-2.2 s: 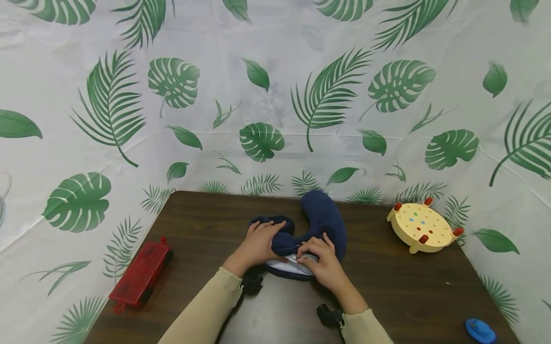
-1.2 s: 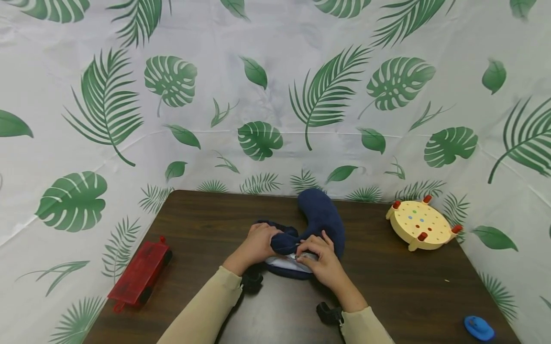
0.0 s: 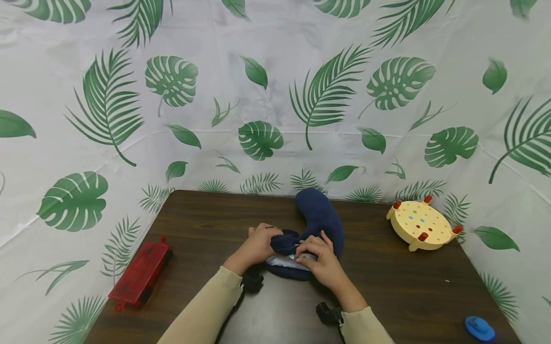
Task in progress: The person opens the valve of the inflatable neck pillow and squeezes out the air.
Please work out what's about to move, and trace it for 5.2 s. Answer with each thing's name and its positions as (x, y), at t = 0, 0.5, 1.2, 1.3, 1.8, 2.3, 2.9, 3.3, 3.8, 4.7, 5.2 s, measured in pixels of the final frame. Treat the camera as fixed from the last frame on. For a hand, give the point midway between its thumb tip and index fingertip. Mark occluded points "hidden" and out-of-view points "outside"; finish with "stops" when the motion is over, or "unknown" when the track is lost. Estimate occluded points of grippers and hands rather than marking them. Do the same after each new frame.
navy blue inflatable neck pillow: (308, 238) (308, 238) (308, 237) (308, 238) (308, 237) (306, 238) (300, 243) (299, 244) (303, 241) (292, 246) (292, 247)
left hand: (289, 245) (290, 245) (289, 246) (289, 246) (288, 245) (287, 248) (288, 256) (290, 261) (287, 255) (293, 254) (291, 253)
right hand: (299, 259) (298, 259) (297, 261) (297, 261) (297, 261) (297, 262) (299, 263) (301, 263) (307, 249) (300, 260) (302, 255)

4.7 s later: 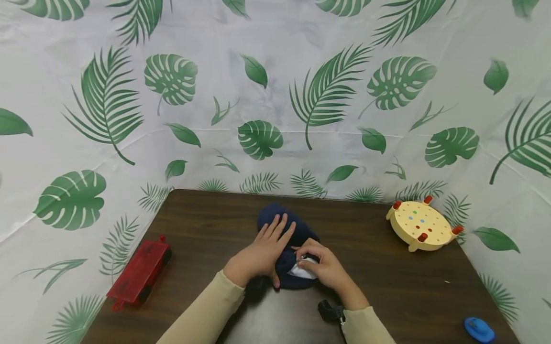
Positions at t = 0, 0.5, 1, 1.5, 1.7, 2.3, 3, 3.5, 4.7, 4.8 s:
left hand: (292, 254) (291, 253) (289, 253) (291, 252) (291, 253) (291, 244) (291, 252) (291, 246) (290, 243) (292, 236)

